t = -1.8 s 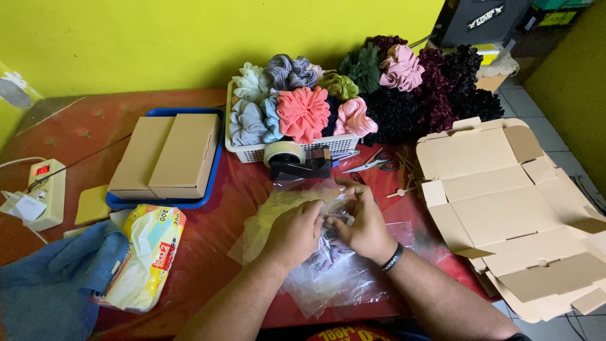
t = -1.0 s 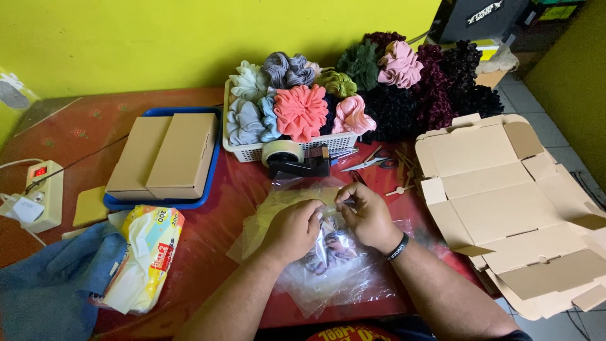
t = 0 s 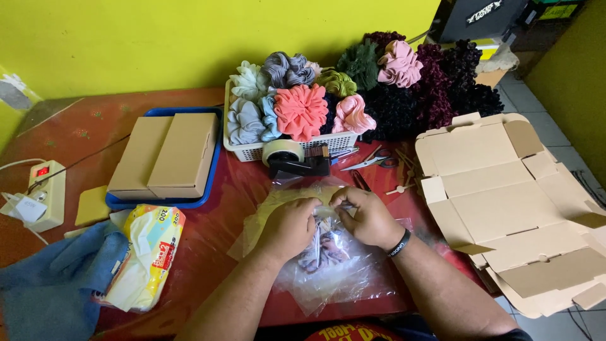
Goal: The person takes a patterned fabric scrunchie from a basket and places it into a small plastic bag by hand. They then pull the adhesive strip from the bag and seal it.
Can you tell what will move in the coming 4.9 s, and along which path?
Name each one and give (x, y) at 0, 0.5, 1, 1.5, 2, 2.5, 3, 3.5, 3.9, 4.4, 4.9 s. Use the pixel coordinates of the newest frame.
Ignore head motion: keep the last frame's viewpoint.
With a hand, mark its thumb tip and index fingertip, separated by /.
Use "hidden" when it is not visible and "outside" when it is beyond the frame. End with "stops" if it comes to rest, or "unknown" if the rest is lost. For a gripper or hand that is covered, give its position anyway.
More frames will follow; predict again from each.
left hand: (310, 213)/(320, 200) (317, 211)/(316, 213) (319, 215)/(320, 205) (312, 219)/(314, 216) (310, 218)/(314, 214) (311, 217)/(313, 213) stops
right hand: (335, 209)/(334, 204) (336, 205)/(336, 211) (334, 211)/(331, 194) (335, 210)/(335, 200) (350, 208)/(350, 207) (342, 216)/(338, 216) (343, 215)/(344, 217) (335, 229)/(332, 225) (338, 226)/(332, 217) (346, 214)/(334, 207) (345, 215)/(336, 203)

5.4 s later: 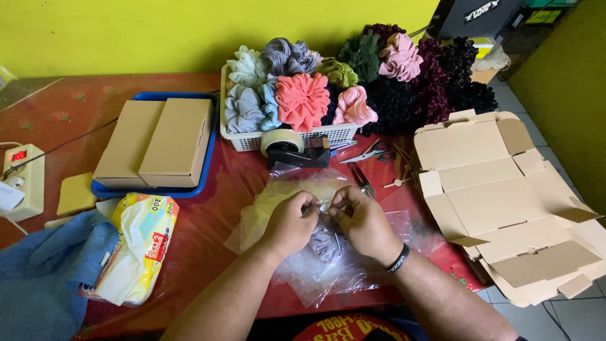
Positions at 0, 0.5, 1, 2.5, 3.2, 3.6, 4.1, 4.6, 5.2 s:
left hand: (316, 210)/(319, 208) (318, 211)/(318, 209) (319, 212)/(322, 210) (316, 212)/(320, 205) (320, 217)/(323, 206) (316, 214)/(319, 204) (315, 211)/(314, 200) (313, 213)/(318, 200) (306, 203)/(308, 197)
right hand: (330, 212)/(331, 205) (329, 210)/(331, 205) (326, 208)/(325, 202) (331, 204)/(328, 192) (321, 207)/(323, 204) (325, 211)/(326, 210) (330, 217)/(324, 215) (323, 212)/(324, 209) (338, 203)/(334, 194)

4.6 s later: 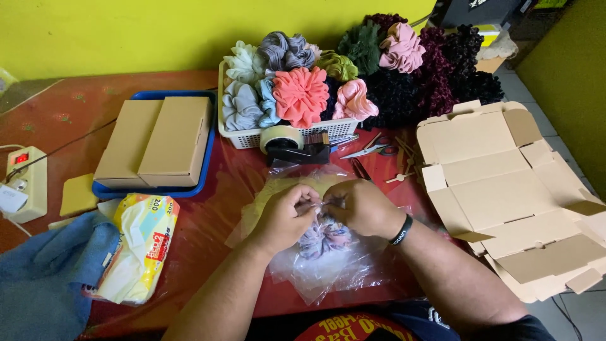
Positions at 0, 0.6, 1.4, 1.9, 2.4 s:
left hand: (314, 209)/(318, 197) (306, 200)/(309, 194) (313, 200)/(315, 206) (319, 207)/(323, 209) (321, 212)/(319, 215)
right hand: (324, 209)/(325, 206) (339, 199)/(335, 190) (328, 206)/(326, 196) (325, 207)/(330, 206) (367, 170)/(363, 175)

